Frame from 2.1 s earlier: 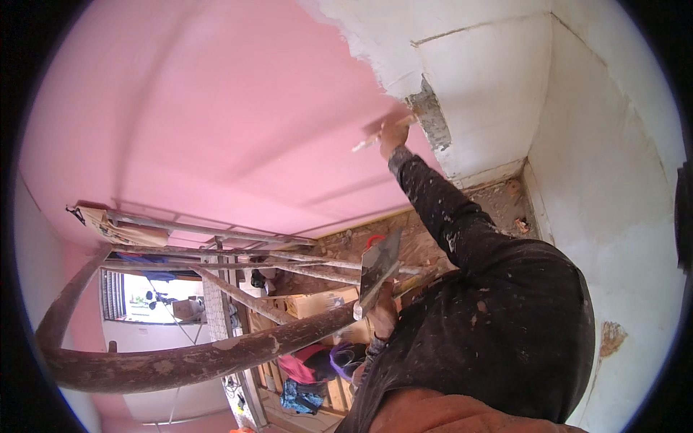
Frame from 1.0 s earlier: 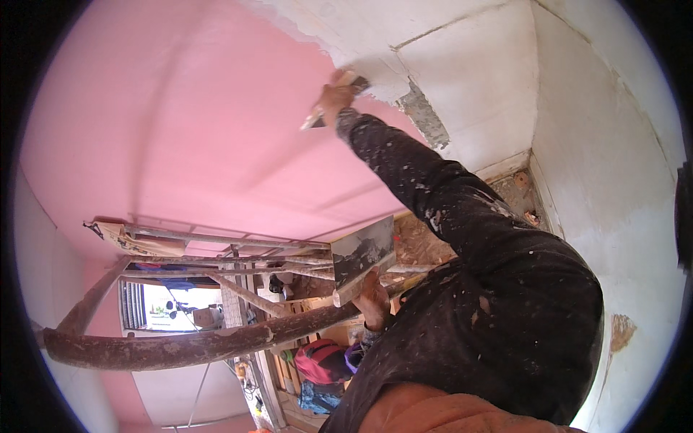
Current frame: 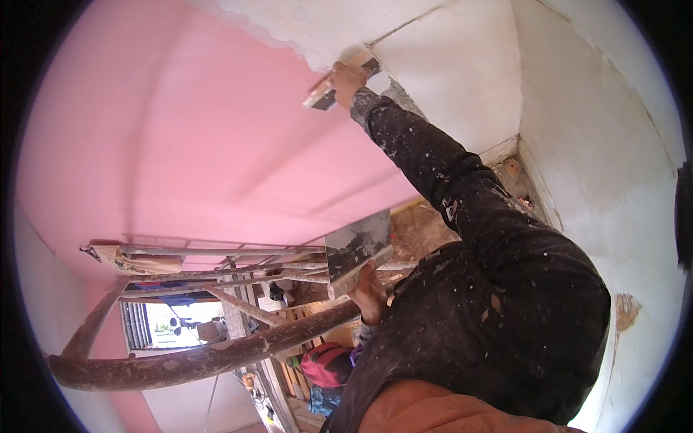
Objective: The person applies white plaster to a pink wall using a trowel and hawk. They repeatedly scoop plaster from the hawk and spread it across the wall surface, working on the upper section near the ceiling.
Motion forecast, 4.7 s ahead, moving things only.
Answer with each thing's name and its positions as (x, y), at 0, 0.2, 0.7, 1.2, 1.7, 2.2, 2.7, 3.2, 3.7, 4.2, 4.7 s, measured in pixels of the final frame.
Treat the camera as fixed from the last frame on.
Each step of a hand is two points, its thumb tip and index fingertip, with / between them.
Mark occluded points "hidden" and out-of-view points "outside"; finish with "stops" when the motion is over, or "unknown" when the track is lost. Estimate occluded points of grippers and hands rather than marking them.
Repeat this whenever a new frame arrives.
smaller steel plastering spatula with wooden grip: (340, 82) (310, 65) (358, 167) (430, 167) (416, 165) (410, 141) outside outside outside (341, 5) (350, 124)
wide steel plastering spatula with wooden grip: (358, 251) (360, 253) (372, 221) (358, 221) (341, 230) (356, 194) (388, 211) (404, 244) (404, 251) (407, 288) (376, 312)
left hand: (369, 268)/(369, 262) (369, 270)/(367, 264) (345, 225)/(354, 211) (339, 227)/(343, 209) (335, 254)/(333, 238) (372, 217)/(357, 199) (396, 235)/(388, 215) (413, 267)/(412, 258) (414, 274)/(412, 265) (420, 307)/(413, 294) (382, 333)/(382, 327)
right hand: (334, 83)/(339, 74) (301, 74)/(299, 55) (386, 179)/(354, 169) (447, 167)/(432, 160) (424, 154)/(415, 155) (399, 117)/(382, 103) (348, 3)/(314, 15) (346, 3)/outside (346, 1)/(314, 11) (340, 14)/(322, 1) (368, 128)/(341, 119)

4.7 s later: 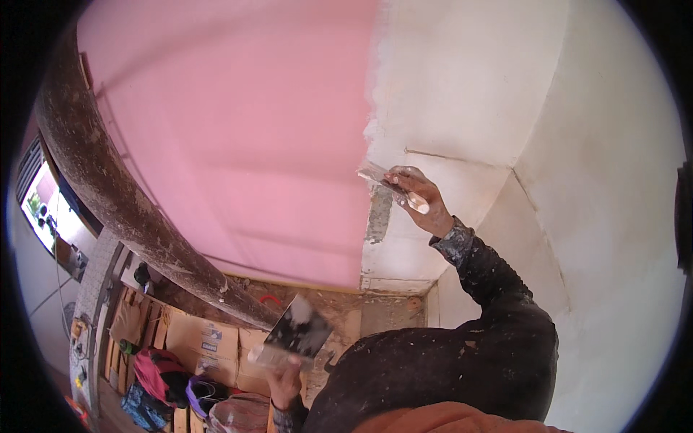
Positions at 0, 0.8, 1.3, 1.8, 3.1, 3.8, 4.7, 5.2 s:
smaller steel plastering spatula with wooden grip: (392, 186) (377, 206) (299, 263) (326, 363) (336, 421) (347, 423) outside outside
wide steel plastering spatula with wooden grip: (293, 333) (339, 243) (263, 331) outside (389, 408) (385, 411) outside outside
left hand: (291, 355)/(289, 351) (318, 243)/(326, 236) (265, 351)/(228, 326) outside (394, 412)/(390, 410) (390, 414)/(386, 412) outside outside
right hand: (397, 197)/(392, 179) (391, 249)/(374, 235) (314, 271)/(300, 265) (333, 350)/(325, 358) (337, 415)/(333, 417) (352, 422)/(351, 422) outside outside

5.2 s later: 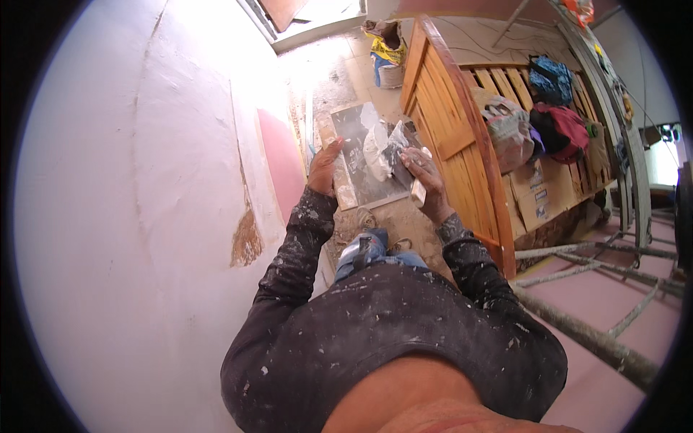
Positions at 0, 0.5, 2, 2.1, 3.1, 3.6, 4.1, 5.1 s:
smaller steel plastering spatula with wooden grip: (405, 160) (464, 260) (491, 412) (488, 411) (454, 368) (456, 391) (466, 417) (494, 417)
wide steel plastering spatula with wooden grip: (366, 155) (466, 207) (536, 398) (535, 403) (540, 383) (541, 378) (544, 372) (550, 391)
left hand: (334, 140)/(344, 139) (443, 188)/(457, 191) (536, 404)/(537, 402) (537, 413)/(534, 410) (548, 379)/(552, 380) (535, 371)/(550, 374) (541, 371)/(552, 363) (559, 393)/(550, 387)
right hand: (405, 184)/(404, 160) (466, 272)/(464, 261) (474, 411)/(495, 414) (471, 409)/(493, 413) (446, 377)/(450, 376) (465, 387)/(457, 396) (476, 415)/(457, 425) (486, 407)/(498, 421)

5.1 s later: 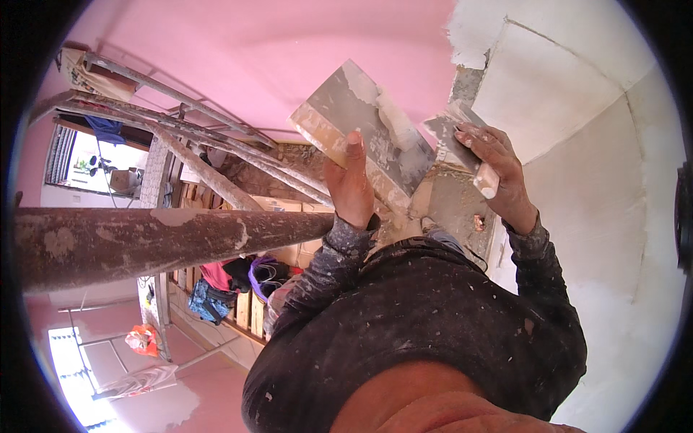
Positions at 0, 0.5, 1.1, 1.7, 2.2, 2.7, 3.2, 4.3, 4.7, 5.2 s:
smaller steel plastering spatula with wooden grip: (462, 143) (461, 136) (462, 78) (463, 70) (446, 80) (460, 69) (449, 60) (454, 101) (497, 125) (477, 135)
wide steel plastering spatula with wooden grip: (363, 134) (333, 109) (345, 155) (341, 165) (328, 168) (339, 161) (340, 161) (369, 167) (393, 148) (390, 111)
left hand: (349, 135)/(359, 131) (342, 137)/(309, 123) (358, 207)/(313, 166) (355, 211)/(299, 168) (351, 218)/(286, 178) (342, 177)/(289, 151) (354, 198)/(305, 159) (361, 190)/(340, 157) (354, 140)/(374, 126) (397, 106)/(396, 101)
right hand: (467, 169)/(462, 136) (467, 149)/(463, 136) (450, 77)/(475, 75) (446, 63)/(477, 65) (428, 80)/(452, 72) (445, 63)/(473, 65) (428, 53)/(460, 52) (454, 131)/(451, 91) (497, 154)/(481, 126) (479, 168)/(462, 137)

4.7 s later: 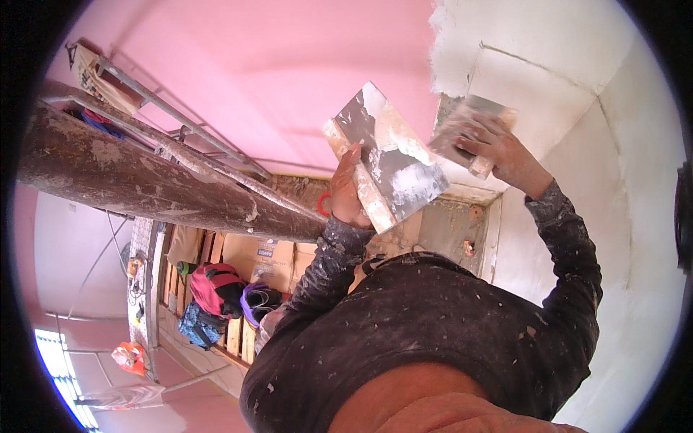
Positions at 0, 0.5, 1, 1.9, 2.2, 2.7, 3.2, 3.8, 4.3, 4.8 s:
smaller steel plastering spatula with wooden grip: (472, 133) (456, 143) (433, 151) (441, 88) (411, 92) (414, 106) (431, 33) (446, 154) (466, 186) (469, 191)
wide steel plastering spatula with wooden grip: (386, 156) (383, 124) (351, 144) (351, 162) (342, 166) (345, 164) (341, 163) (395, 166) (387, 173) (388, 179)
left hand: (353, 149)/(369, 139) (388, 118)/(388, 117) (342, 175)/(330, 141) (364, 190)/(325, 161) (356, 190)/(316, 169) (358, 190)/(323, 160) (332, 168)/(312, 155) (382, 162)/(391, 154) (366, 177)/(370, 164) (373, 189)/(376, 172)
right hand: (474, 158)/(459, 135) (459, 173)/(443, 145) (431, 165)/(432, 152) (426, 84)/(451, 81) (393, 88)/(417, 82) (409, 99)/(418, 99) (408, 26)/(418, 26) (450, 187)/(437, 156) (483, 183)/(475, 179) (487, 185)/(481, 180)

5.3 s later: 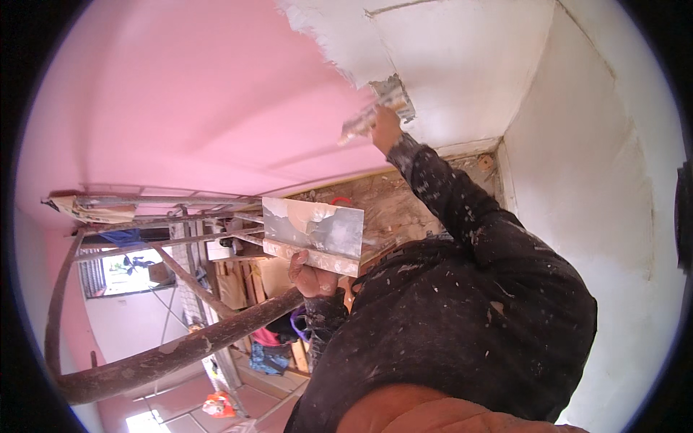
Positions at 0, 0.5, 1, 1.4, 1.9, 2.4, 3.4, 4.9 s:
smaller steel plastering spatula with wooden grip: (372, 117) (346, 75) (338, 43) (309, 33) (404, 157) (374, 179) (387, 95) (381, 235)
wide steel plastering spatula with wooden grip: (313, 235) (304, 241) (306, 238) (305, 237) (326, 214) (292, 185) (308, 246) (313, 177)
left hand: (306, 256)/(301, 225) (298, 262)/(295, 231) (299, 264)/(296, 232) (298, 258)/(296, 226) (309, 227)/(315, 200) (283, 186)/(302, 174) (305, 271)/(281, 257) (327, 193)/(319, 190)
right hand: (362, 130)/(363, 109) (334, 84)/(334, 82) (320, 53)/(320, 52) (288, 46)/(287, 36) (416, 177)/(399, 160) (387, 201)/(362, 179) (377, 108)/(395, 100) (389, 249)/(374, 232)

